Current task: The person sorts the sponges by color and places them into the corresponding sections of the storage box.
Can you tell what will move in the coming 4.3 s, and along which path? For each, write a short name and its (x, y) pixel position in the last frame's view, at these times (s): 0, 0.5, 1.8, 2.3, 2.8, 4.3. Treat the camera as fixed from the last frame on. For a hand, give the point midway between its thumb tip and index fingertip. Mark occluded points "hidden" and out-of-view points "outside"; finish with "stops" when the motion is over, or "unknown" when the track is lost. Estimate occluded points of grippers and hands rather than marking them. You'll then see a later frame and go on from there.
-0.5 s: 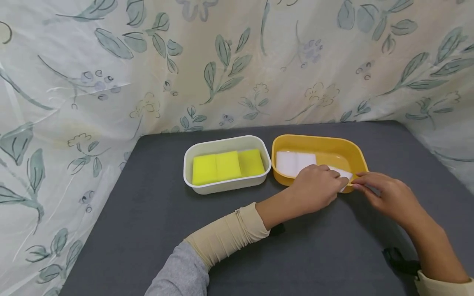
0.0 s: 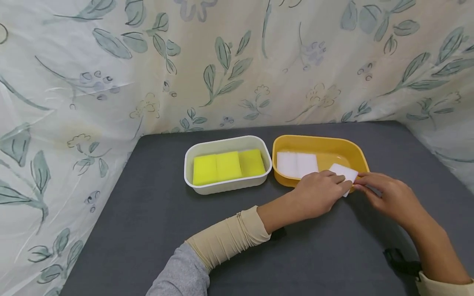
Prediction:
white rectangular sponge: (344, 177) (344, 176) (343, 172) (335, 168) (334, 170) hidden

